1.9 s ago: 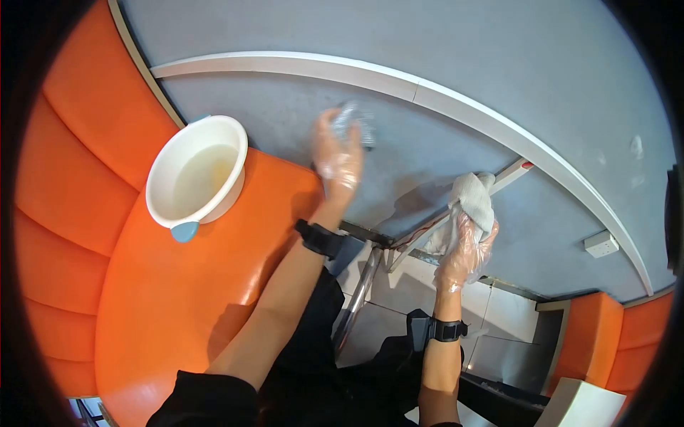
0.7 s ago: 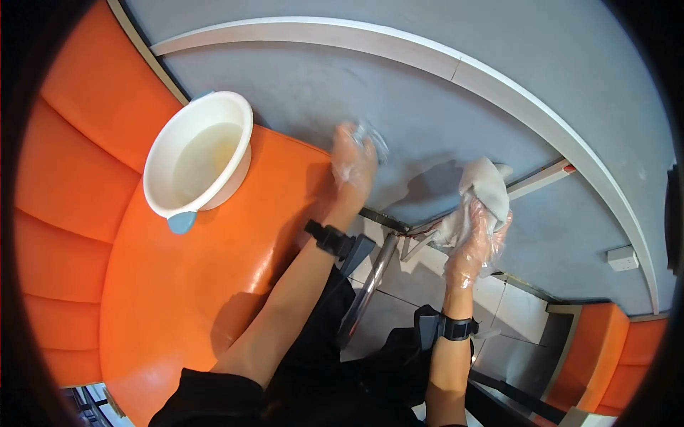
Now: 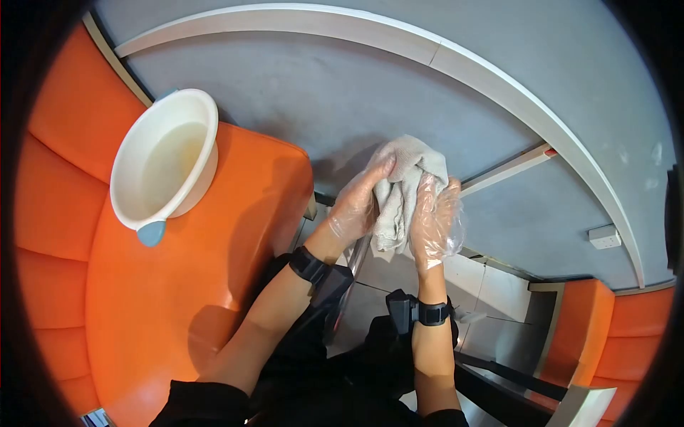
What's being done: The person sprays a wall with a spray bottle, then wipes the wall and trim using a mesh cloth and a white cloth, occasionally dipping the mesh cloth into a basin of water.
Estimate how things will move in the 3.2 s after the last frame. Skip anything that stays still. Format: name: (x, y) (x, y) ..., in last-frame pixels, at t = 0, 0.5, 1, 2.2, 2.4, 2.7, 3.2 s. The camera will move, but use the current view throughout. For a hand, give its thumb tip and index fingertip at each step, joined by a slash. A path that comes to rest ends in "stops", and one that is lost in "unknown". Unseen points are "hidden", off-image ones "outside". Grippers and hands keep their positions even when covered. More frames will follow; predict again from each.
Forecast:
gray mesh scrubbing cloth: (400, 163) (418, 162) (438, 162) (318, 64) (301, 107) (300, 76) (292, 91)
white cloth: (404, 188) (381, 191) (392, 198) (275, 157) (256, 157) stops
left hand: (387, 158)/(405, 154) (357, 155)/(380, 157) (373, 155)/(400, 166) (260, 159)/(264, 150) (242, 161)/(240, 152) stops
right hand: (428, 177)/(432, 174) (402, 183)/(400, 169) (431, 184)/(458, 154) (348, 90)/(307, 60) (320, 123)/(300, 109) (324, 99)/(292, 72) (314, 107)/(289, 86)

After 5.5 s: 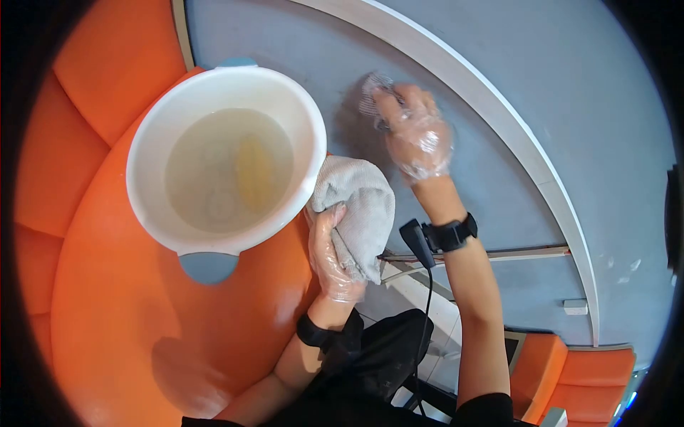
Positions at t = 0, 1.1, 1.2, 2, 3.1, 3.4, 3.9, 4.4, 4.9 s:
gray mesh scrubbing cloth: (375, 98) (463, 149) (420, 110) (382, 78) (465, 157) (405, 104) (451, 167) (370, 136) (454, 249)
white cloth: (356, 210) (357, 209) (357, 210) (357, 209) (355, 208) (354, 208) (362, 206) (356, 207) (391, 143)
left hand: (352, 217)/(338, 189) (353, 211)/(339, 193) (349, 209)/(339, 193) (337, 208)/(337, 184) (343, 210)/(335, 183) (336, 208)/(336, 184) (344, 207)/(340, 185) (340, 206)/(339, 181) (401, 146)/(342, 125)
right hand: (401, 129)/(381, 95) (471, 178)/(462, 135) (433, 143)/(419, 101) (404, 116)/(396, 68) (471, 183)/(464, 143) (421, 134)/(405, 95) (454, 185)/(444, 157) (381, 168)/(374, 146) (451, 249)/(466, 234)

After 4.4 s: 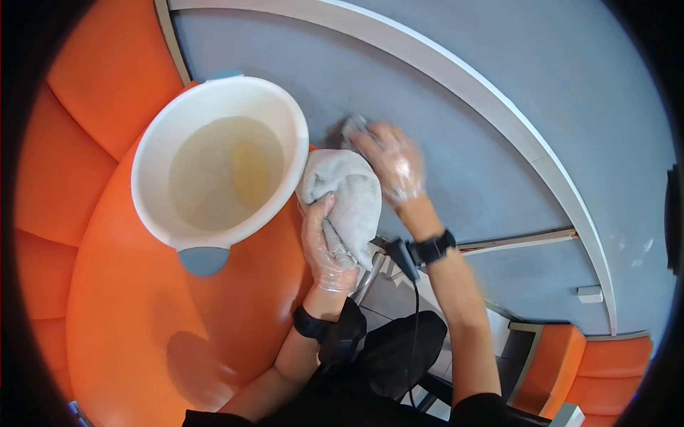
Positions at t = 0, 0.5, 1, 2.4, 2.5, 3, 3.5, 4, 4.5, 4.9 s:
gray mesh scrubbing cloth: (355, 130) (455, 238) (472, 247) (460, 234) (458, 234) (454, 229) (235, 111) (246, 180) (240, 133) (247, 111)
white cloth: (343, 200) (370, 133) (401, 152) (440, 214) (438, 214) (422, 228) (425, 238) (428, 247) (427, 251) (422, 248)
left hand: (325, 198)/(327, 176) (378, 135)/(320, 121) (410, 177)/(391, 153) (448, 232)/(433, 205) (444, 232)/(430, 203) (430, 233)/(419, 208) (418, 217)/(405, 205) (414, 226)/(410, 224) (413, 216)/(416, 222) (418, 203)/(411, 200)
right hand: (370, 160)/(359, 139) (452, 239)/(466, 221) (474, 245)/(489, 230) (461, 238)/(467, 218) (449, 240)/(466, 214) (450, 247)/(460, 228) (258, 121)/(260, 94) (257, 177)/(242, 166) (250, 131)/(229, 107) (257, 100)/(238, 78)

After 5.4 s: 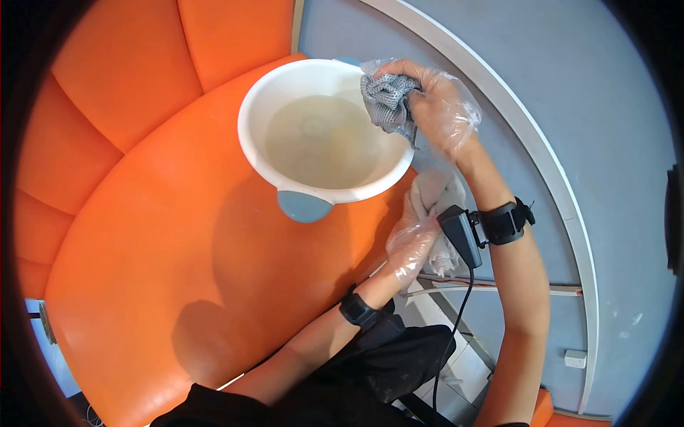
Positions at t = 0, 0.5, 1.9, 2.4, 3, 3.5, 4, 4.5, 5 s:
gray mesh scrubbing cloth: (389, 102) (402, 146) (480, 175) (494, 171) (478, 180) (466, 183) (458, 162) (453, 181) (437, 174)
white cloth: (439, 211) (422, 218) (459, 229) (456, 228) (458, 224) (455, 229) (454, 231) (454, 234) (457, 237)
left hand: (448, 213)/(420, 185) (428, 204)/(425, 196) (461, 226)/(444, 216) (458, 228)/(439, 212) (462, 224)/(447, 209) (461, 228)/(447, 214) (454, 232)/(438, 217) (450, 231)/(444, 224) (452, 231)/(451, 229)
right hand: (415, 101)/(383, 80) (425, 141)/(393, 121) (490, 203)/(477, 178) (492, 196)/(484, 176) (486, 196)/(480, 178) (477, 198)/(469, 180) (471, 178)/(460, 159) (455, 196)/(455, 188) (449, 185)/(439, 177)

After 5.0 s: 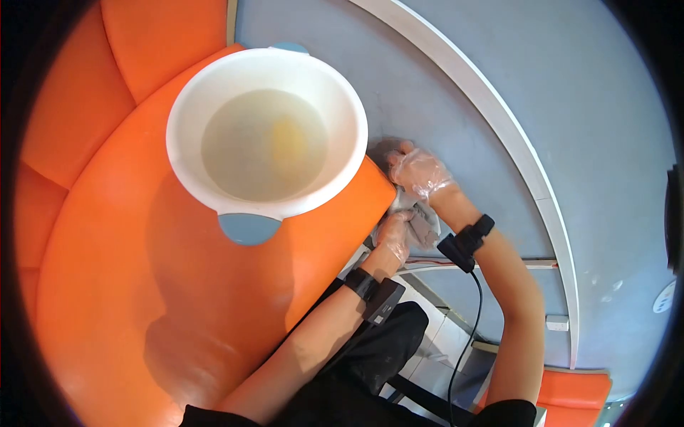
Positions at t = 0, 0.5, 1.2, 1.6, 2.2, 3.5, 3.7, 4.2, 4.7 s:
gray mesh scrubbing cloth: (389, 152) (380, 145) (410, 162) (452, 212) (493, 248) (504, 230) (503, 227) (479, 224) (436, 229)
white cloth: (417, 216) (415, 215) (413, 217) (405, 207) (442, 148) (419, 245) (415, 247) (428, 237) (406, 245)
left hand: (411, 209)/(410, 207) (412, 210)/(410, 207) (412, 212)/(409, 207) (411, 206)/(402, 200) (439, 173)/(441, 141) (415, 245)/(412, 217) (412, 250)/(407, 216) (428, 239)/(418, 206) (421, 227)/(406, 202)
right hand: (402, 163)/(391, 155) (393, 159)/(385, 151) (418, 185)/(414, 179) (459, 233)/(451, 211) (489, 251)/(501, 242) (488, 239)/(514, 228) (478, 228)/(509, 221) (471, 239)/(484, 217) (432, 244)/(460, 219)

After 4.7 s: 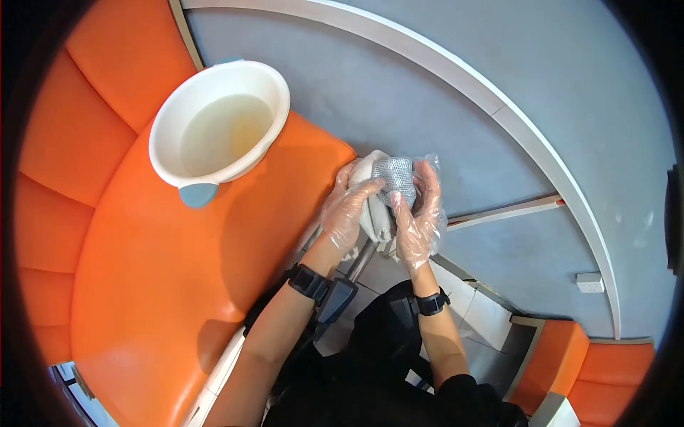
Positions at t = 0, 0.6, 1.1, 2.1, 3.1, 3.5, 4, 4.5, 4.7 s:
gray mesh scrubbing cloth: (394, 179) (401, 188) (450, 174) (425, 176) (424, 168) (423, 174) (416, 178) (377, 144) (381, 134)
white cloth: (371, 203) (379, 192) (377, 201) (375, 199) (375, 198) (374, 198) (374, 198) (339, 173) (339, 174)
left hand: (377, 180)/(366, 161) (380, 182)/(381, 168) (380, 198)/(374, 187) (372, 190)/(372, 184) (375, 188)/(376, 184) (373, 189)/(374, 185) (373, 189)/(376, 184) (344, 170)/(314, 146) (344, 172)/(315, 148)
right hand: (392, 195)/(420, 165) (397, 191)/(411, 169) (451, 175)/(461, 171) (438, 163)/(423, 168) (439, 155)/(424, 159) (437, 160)/(422, 165) (425, 165)/(416, 170) (385, 128)/(375, 138) (391, 120)/(375, 128)

